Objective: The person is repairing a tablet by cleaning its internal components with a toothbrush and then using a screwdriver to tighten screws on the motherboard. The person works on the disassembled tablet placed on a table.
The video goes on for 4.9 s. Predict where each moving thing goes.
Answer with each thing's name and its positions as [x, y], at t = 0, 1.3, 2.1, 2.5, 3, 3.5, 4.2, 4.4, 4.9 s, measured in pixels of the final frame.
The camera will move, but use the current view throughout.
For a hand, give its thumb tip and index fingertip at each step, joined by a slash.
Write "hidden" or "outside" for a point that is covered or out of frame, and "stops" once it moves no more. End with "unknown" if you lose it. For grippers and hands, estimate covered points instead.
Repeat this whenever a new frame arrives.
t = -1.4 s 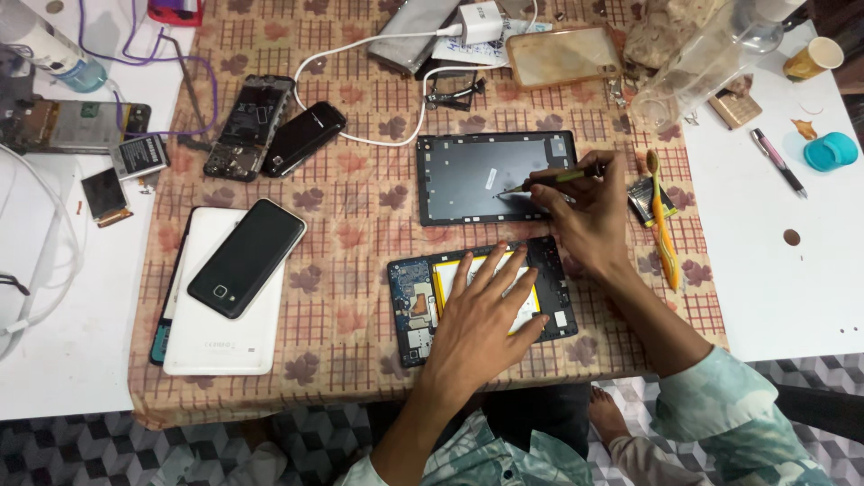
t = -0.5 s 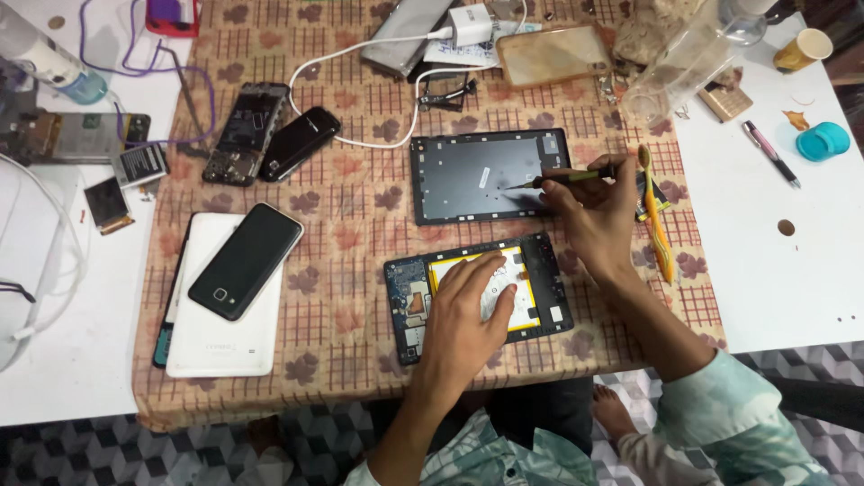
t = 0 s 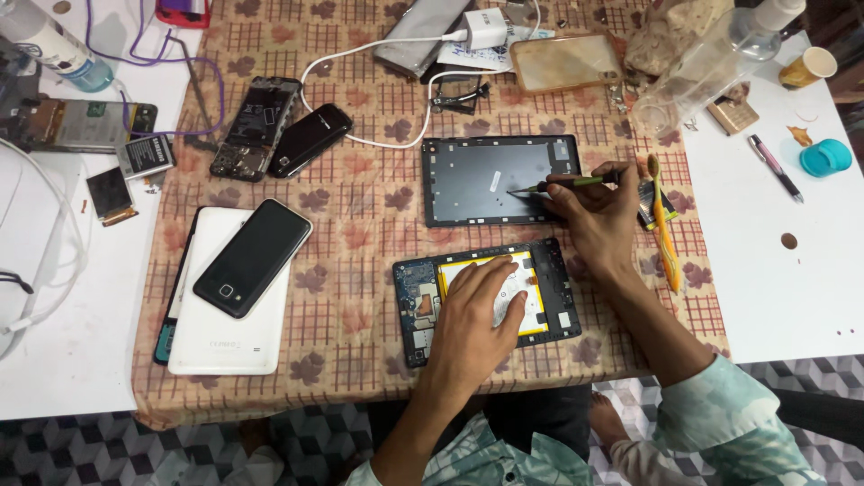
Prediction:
black and green screwdriver: [567, 185] [587, 275] [599, 297] [594, 292] [594, 293] [588, 308] [649, 312] [650, 324] [628, 332]
left hand: [521, 294]/[511, 263] [516, 289]/[511, 280] [523, 298]/[515, 291] [525, 300]/[517, 290] [516, 300]/[516, 291] [512, 303]/[514, 291] [532, 305]/[525, 276] [545, 324]/[551, 291] [545, 328]/[554, 311]
right hand: [556, 184]/[591, 172] [576, 277]/[617, 261] [583, 296]/[632, 284] [580, 293]/[626, 279] [585, 293]/[628, 277] [572, 306]/[618, 300] [638, 306]/[677, 307] [638, 323]/[678, 315] [618, 336]/[653, 320]

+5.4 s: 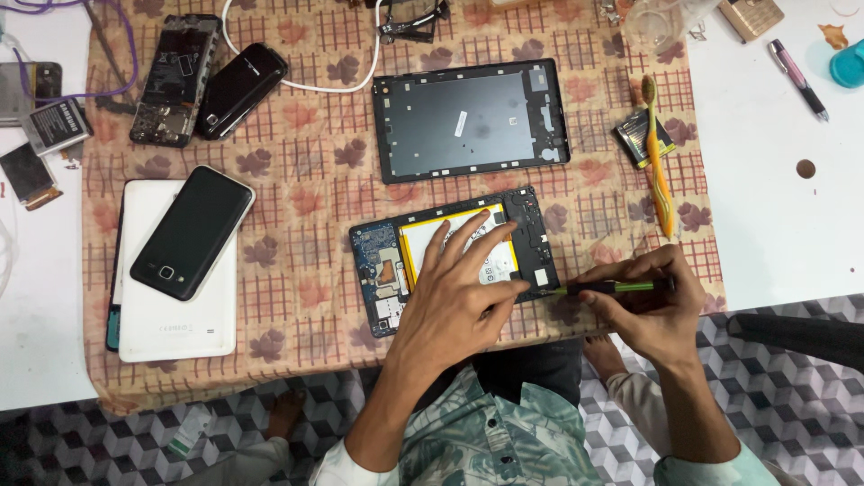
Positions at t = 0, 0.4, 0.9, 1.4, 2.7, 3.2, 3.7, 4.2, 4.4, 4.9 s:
black and green screwdriver: [603, 286] [603, 287] [582, 296] [567, 291] [598, 293] [596, 281] stops
right hand: [593, 293]/[632, 275] [591, 292]/[629, 274] [564, 312]/[611, 276] [557, 309]/[599, 274] [586, 300]/[652, 276] [587, 287]/[655, 260] [585, 286]/[655, 262] [576, 288]/[645, 270] [581, 288]/[658, 271] [581, 287]/[661, 275]

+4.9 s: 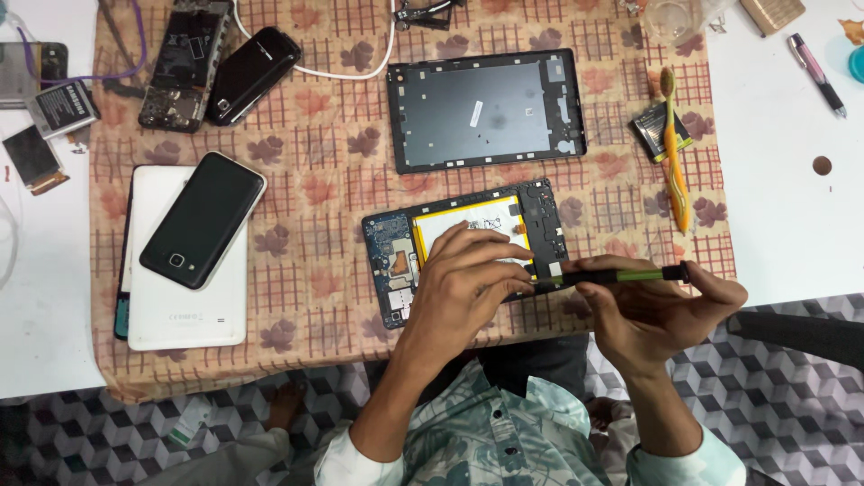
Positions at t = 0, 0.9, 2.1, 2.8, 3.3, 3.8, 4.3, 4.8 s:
black and green screwdriver: [610, 277] [603, 289] [622, 292] [615, 291] [615, 290] [608, 287] [611, 271] [613, 267]
left hand: [522, 284]/[525, 278] [520, 284]/[522, 271] [519, 277]/[529, 257] [519, 279]/[527, 259] stops
right hand: [593, 279]/[675, 268] [578, 283]/[669, 286] [605, 292]/[692, 283] [598, 293]/[684, 284] [598, 293]/[686, 285] [589, 289]/[670, 280] [594, 274]/[679, 252] [596, 270]/[679, 247]

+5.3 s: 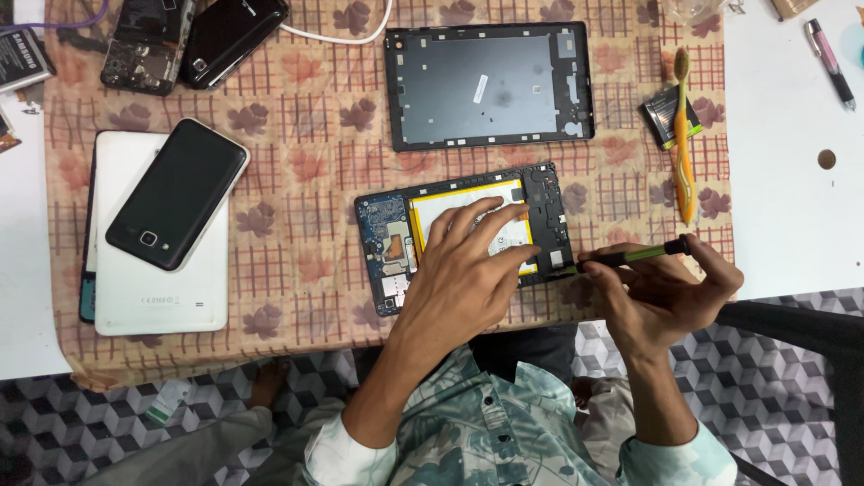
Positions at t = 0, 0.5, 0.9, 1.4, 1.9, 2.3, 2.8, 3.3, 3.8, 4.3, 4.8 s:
black and green screwdriver: [620, 258] [618, 254] [617, 254] [615, 260] [579, 281] [560, 274] [572, 257] [566, 270] [557, 264] [562, 264] [561, 252]
left hand: [516, 272]/[530, 254] [514, 278]/[527, 266] [513, 277]/[529, 265] [512, 276]/[527, 263] [526, 289]/[535, 260] [523, 294]/[532, 257] stops
right hand: [599, 260]/[688, 243] [597, 256]/[688, 236] [598, 255]/[690, 234] [594, 262]/[688, 251] [562, 299]/[615, 270] [561, 285]/[553, 260] [564, 278]/[567, 257] [561, 282]/[588, 249] [555, 277]/[588, 254] stops

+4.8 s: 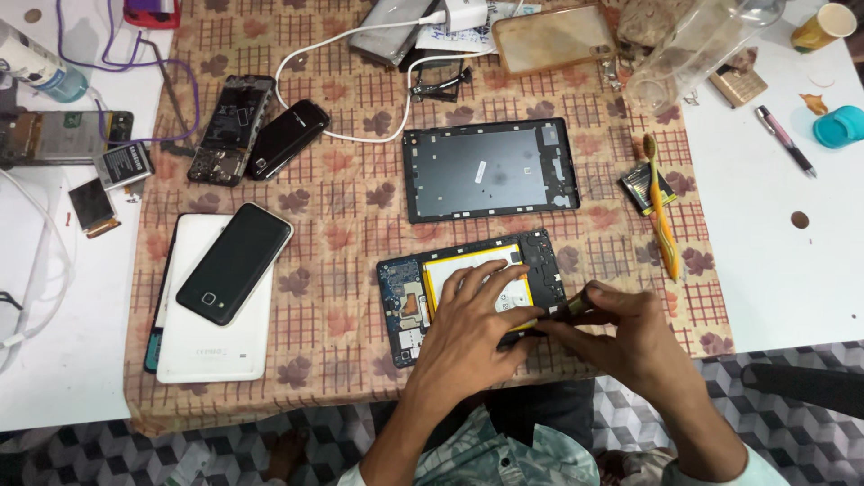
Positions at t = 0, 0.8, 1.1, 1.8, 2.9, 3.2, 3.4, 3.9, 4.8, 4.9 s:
black and green screwdriver: [563, 311] [556, 312] [559, 324] [605, 305] [553, 324] [552, 336] [556, 321] [556, 320] [560, 317] [564, 324]
right hand: [559, 334]/[589, 307] [575, 326]/[596, 287] [561, 345]/[569, 314] [591, 321]/[652, 283] [558, 336]/[559, 315] [559, 354]/[558, 327] [550, 340]/[570, 301] [553, 342]/[570, 299] [570, 336]/[573, 299] [574, 337]/[573, 306]

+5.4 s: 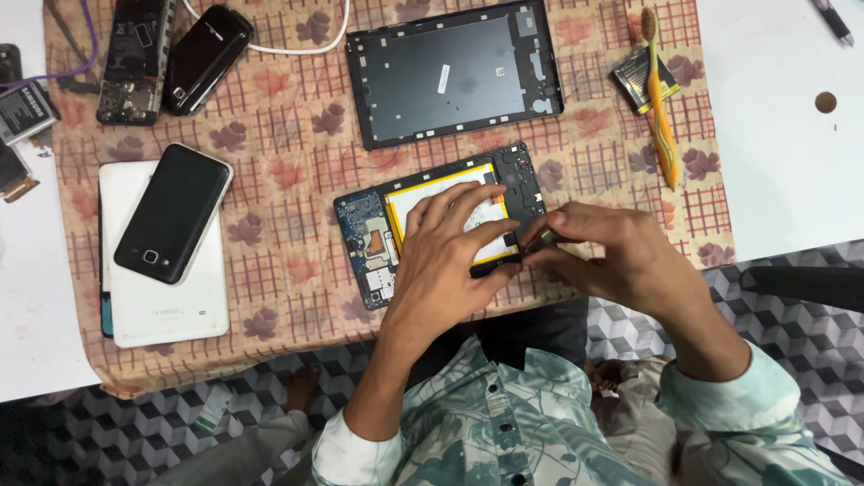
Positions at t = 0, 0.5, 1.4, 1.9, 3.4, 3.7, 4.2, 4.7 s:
black and green screwdriver: [540, 240] [537, 253] [546, 231] [554, 241] [539, 235] [544, 225] [573, 232] [658, 164]
right hand: [538, 263]/[550, 211] [528, 272]/[538, 217] [547, 262]/[550, 232] [555, 269]/[567, 242] [527, 253]/[571, 221] [550, 241]/[565, 206] [552, 250]/[620, 225] [643, 170]/[722, 150]

